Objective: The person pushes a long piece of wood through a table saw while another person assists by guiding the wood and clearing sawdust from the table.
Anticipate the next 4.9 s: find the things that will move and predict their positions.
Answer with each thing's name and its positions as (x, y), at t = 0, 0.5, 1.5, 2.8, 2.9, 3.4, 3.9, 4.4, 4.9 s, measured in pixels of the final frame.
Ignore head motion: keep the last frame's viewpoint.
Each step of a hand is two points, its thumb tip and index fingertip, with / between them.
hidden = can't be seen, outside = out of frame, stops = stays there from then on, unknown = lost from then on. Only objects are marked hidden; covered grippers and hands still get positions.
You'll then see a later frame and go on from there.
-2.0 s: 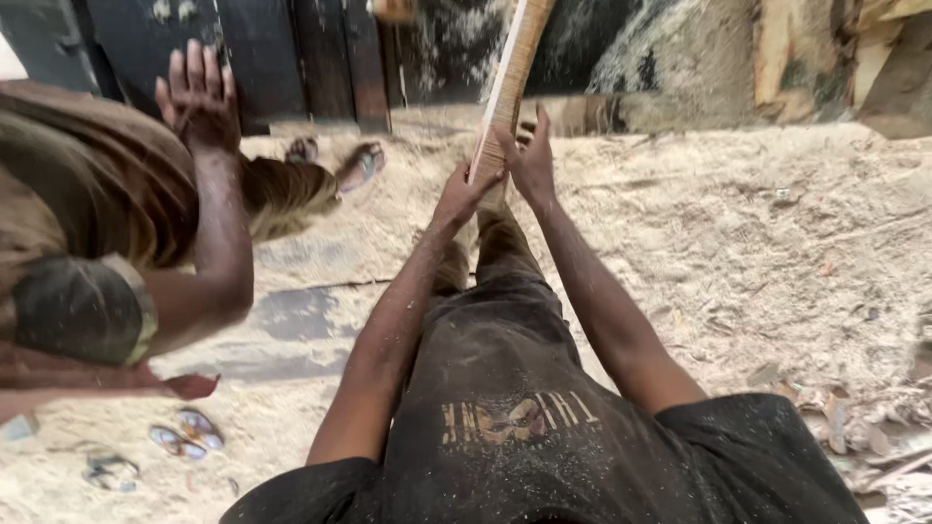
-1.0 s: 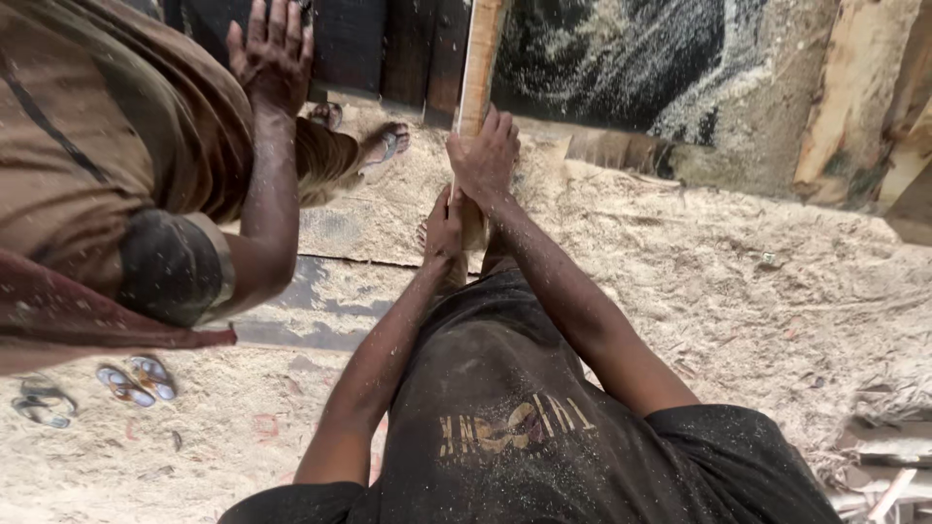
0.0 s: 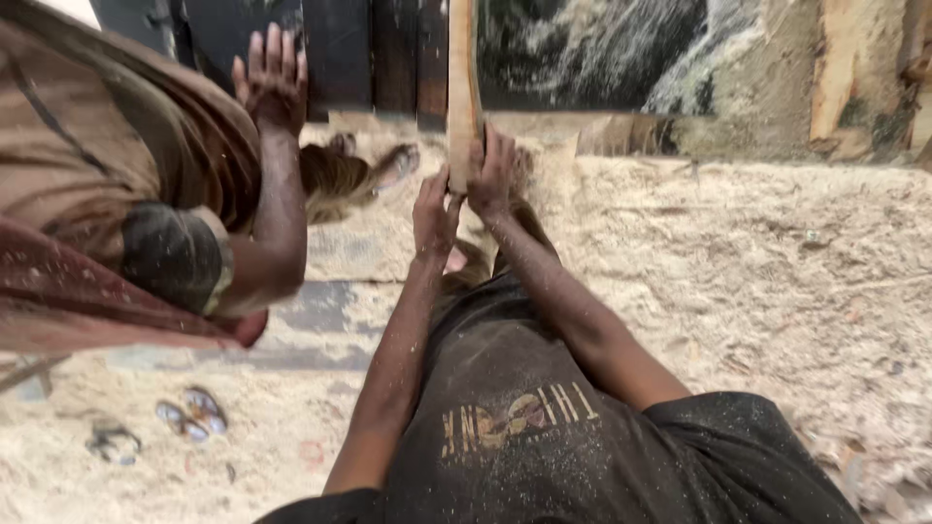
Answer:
pale sawn wood plank: (463, 87) (469, 39) outside hidden hidden hidden hidden hidden hidden
thin reddish wood slat: hidden hidden outside (445, 97) (443, 67) outside (458, 27) outside outside
left hand: (462, 196)/(447, 164) (459, 166)/(451, 131) (491, 177)/(490, 165) (455, 208)/(440, 189) (447, 178)/(435, 168) (453, 112)/(425, 130) (461, 159)/(448, 146) (461, 140)/(453, 128) (464, 82)/(455, 78)
right hand: (476, 140)/(489, 120) (493, 107)/(492, 99) outside (433, 159)/(458, 139) (435, 125)/(455, 115) (439, 58)/(459, 45) (435, 109)/(476, 72) (451, 93)/(472, 85) (451, 46)/(474, 43)

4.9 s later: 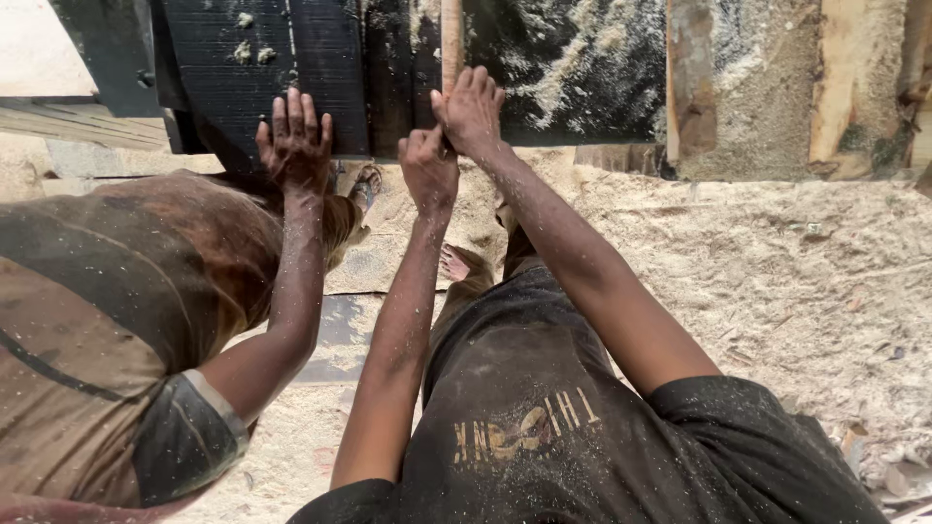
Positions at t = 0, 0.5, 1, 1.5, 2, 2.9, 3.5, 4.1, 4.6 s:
thin reddish wood slat: (451, 47) (440, 42) (595, 28) (595, 28) hidden hidden hidden hidden hidden
flat brown wood offcut: (692, 80) (678, 85) (736, 256) hidden hidden hidden hidden hidden hidden
sawdust-covered bark slab: (855, 84) (855, 84) (846, 127) (837, 168) (714, 164) (494, 156) (449, 81) (465, 103) (478, 51)
left hand: (451, 131)/(442, 127) (432, 88)/(404, 76) (500, 250)/(498, 226) (487, 278)/(484, 257) (518, 261)/(511, 245) (490, 254)/(477, 231) (461, 159)/(428, 158) (494, 202)/(458, 171) (498, 164)/(471, 134)
right hand: (435, 91)/(460, 83) (613, 68)/(664, 27) (737, 334)/(752, 323) (775, 206)/(804, 194) unknown

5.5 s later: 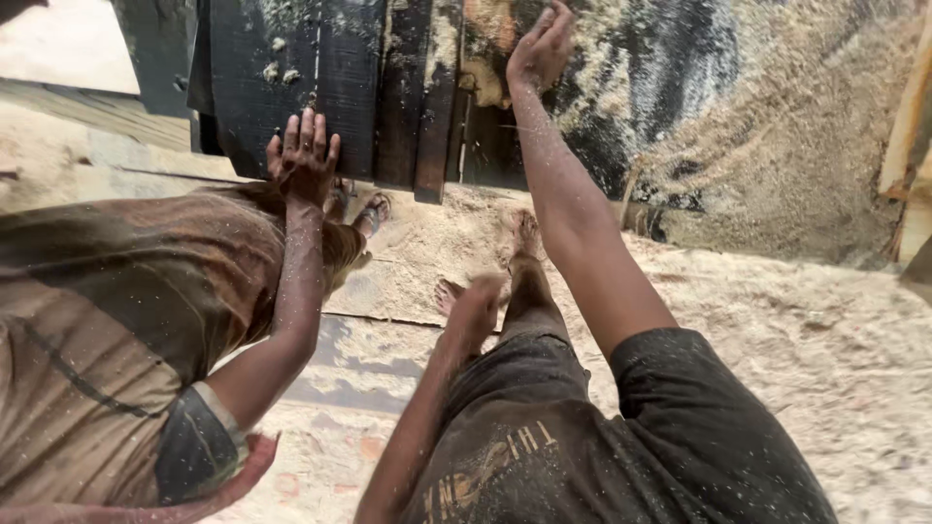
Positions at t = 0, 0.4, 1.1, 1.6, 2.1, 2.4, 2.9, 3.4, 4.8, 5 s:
sawdust-covered bark slab: (489, 51) outside outside hidden hidden hidden hidden hidden hidden hidden
thick yellow half-round log: (907, 116) (894, 128) (869, 150) (607, 224) (528, 272) (465, 279) (422, 237) (421, 176) (451, 123) (451, 123)
left hand: (498, 296)/(504, 288) (483, 341)/(485, 323) (476, 323)/(474, 307) (514, 291)/(519, 278) (498, 336)/(462, 305) (464, 363)/(448, 336) (421, 278)/(417, 268) (427, 235)/(400, 240) (456, 181)/(440, 162) (479, 254)/(478, 246)
right hand: (553, 9)/(552, 3) (579, 152)/(587, 137) (813, 129)/(895, 112) (540, 292)/(598, 260) (513, 310)/(492, 285) (475, 331)/(479, 309) (445, 252)/(465, 227) (451, 200)/(475, 182) (565, 88)/(567, 75) (652, 130)/(699, 81)

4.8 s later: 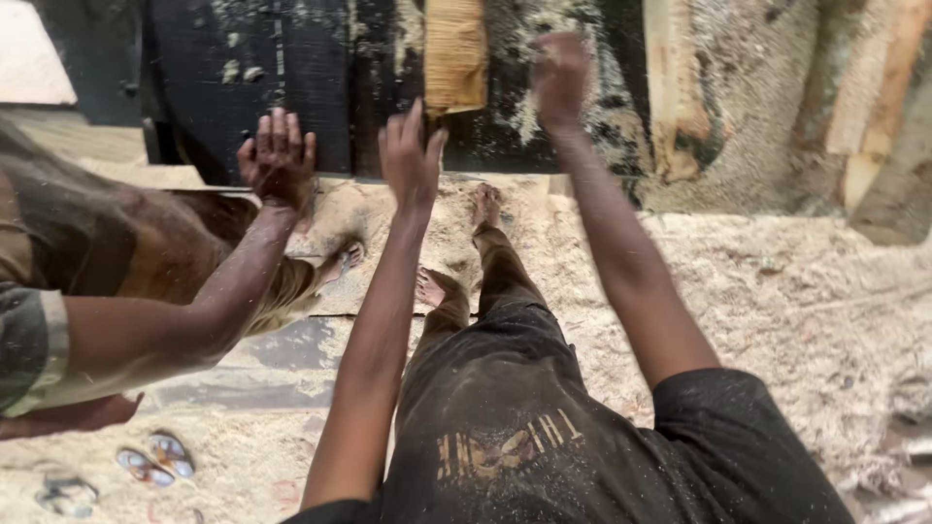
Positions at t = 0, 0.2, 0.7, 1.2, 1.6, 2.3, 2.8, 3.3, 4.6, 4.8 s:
pale narrow slab with bark: (673, 87) (658, 75) (509, 155) (406, 161) (401, 114) (407, 112) (413, 86) (418, 33) hidden hidden
orange-tan wood slab: hidden hidden hidden hidden hidden hidden (632, 68) (632, 68) (397, 213) (361, 206)
left hand: (443, 136)/(426, 114) (464, 217)/(463, 208) (485, 295)/(458, 261) (409, 263)/(412, 249) (399, 200)/(406, 204) (433, 209)/(390, 171) (420, 177)/(395, 156) (406, 112)/(392, 80) (406, 325)/(402, 302) (373, 304)/(385, 285)
right hand: (558, 43)/(562, 27) (641, 94)/(693, 43) (455, 246)/(512, 213) (394, 222)/(430, 184) (387, 155)/(432, 115) (436, 143)/(441, 136) (459, 123)/(454, 124) (460, 43)/(460, 46) (384, 285)/(430, 242) (354, 263)/(403, 217)

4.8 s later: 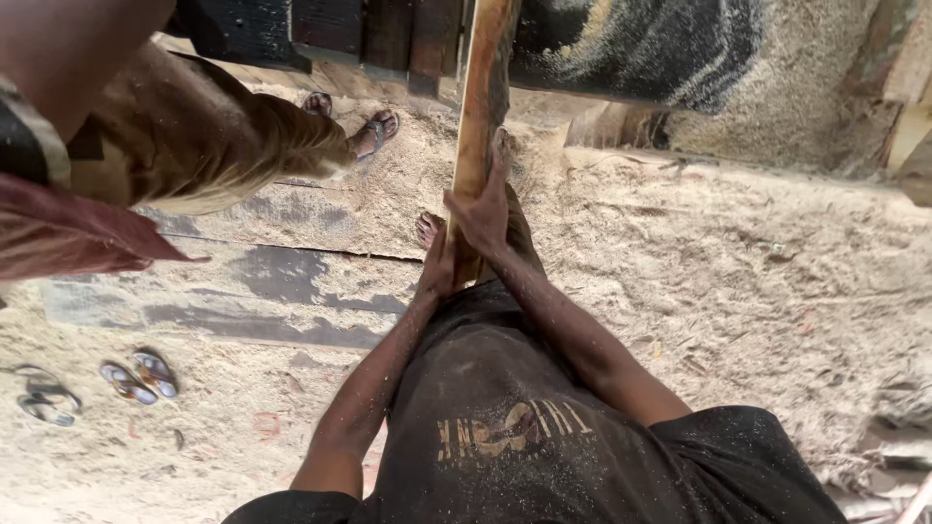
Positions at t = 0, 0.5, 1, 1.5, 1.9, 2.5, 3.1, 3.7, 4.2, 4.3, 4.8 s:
orange-tan wood slab: (482, 116) (456, 56) (471, 45) (488, 35) (496, 2) outside outside outside outside outside hidden
curved pale wood slab: (912, 58) (912, 58) (912, 58) (912, 58) (912, 58) (912, 58) (912, 58) (912, 58) (863, 40) (854, 37) (676, 145)
left hand: (450, 237)/(456, 225) (433, 156)/(414, 161) (456, 116)/(394, 119) (453, 171)/(449, 140) (457, 109)/(454, 92) (524, 82)/(522, 36) outside (648, 147)/(683, 123) (504, 135)/(478, 113) (525, 149)/(503, 146) (559, 221)/(547, 206)
right hand: (444, 188)/(500, 148) (432, 105)/(482, 73) (449, 53)/(501, 27) (480, 112)/(506, 87) (491, 55)/(515, 34) (529, 110)/(536, 90) (556, 341)/(557, 336) (715, 193)/(715, 191) unknown

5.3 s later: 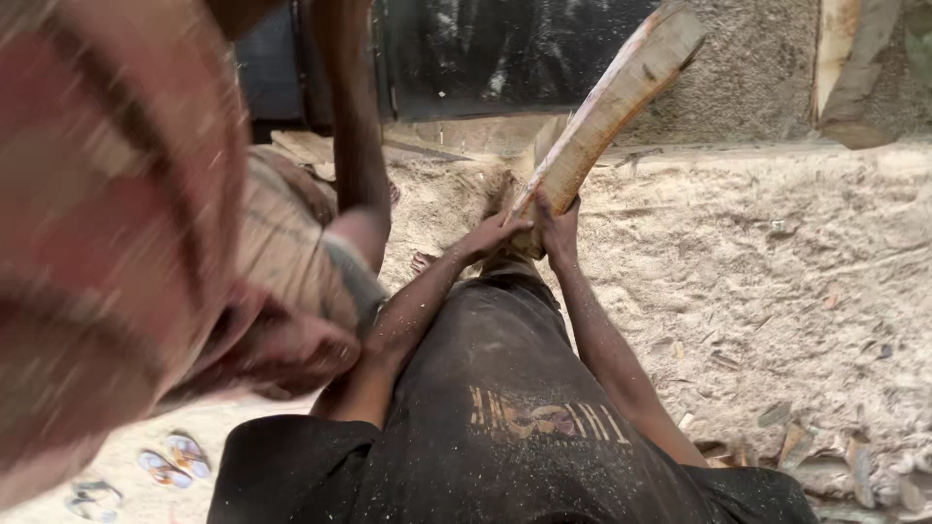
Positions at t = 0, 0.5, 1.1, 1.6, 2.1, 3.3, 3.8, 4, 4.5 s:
curved pale wood slab: (604, 116) (506, 115) (453, 128) (419, 96) (424, 67) (445, 33) outside (421, 11) (421, 11)
yellow board with orange edge: hidden hidden hidden (659, 19) (659, 19) (659, 19) (659, 19) (659, 19) (548, 76)
left hand: (529, 221)/(523, 218) (476, 242)/(466, 230) (450, 234)/(445, 239) (416, 147)/(407, 165) (422, 126)/(384, 154) (436, 109)/(429, 88) (426, 46)/(417, 22) (450, 116)/(439, 92) (535, 182)/(518, 170)
right hand: (540, 192)/(563, 183) (474, 209)/(506, 193) (442, 206)/(476, 178) (430, 111)/(447, 105) (443, 87)/(449, 94) (487, 42)/(483, 41) outside outside (528, 110)/(563, 95)

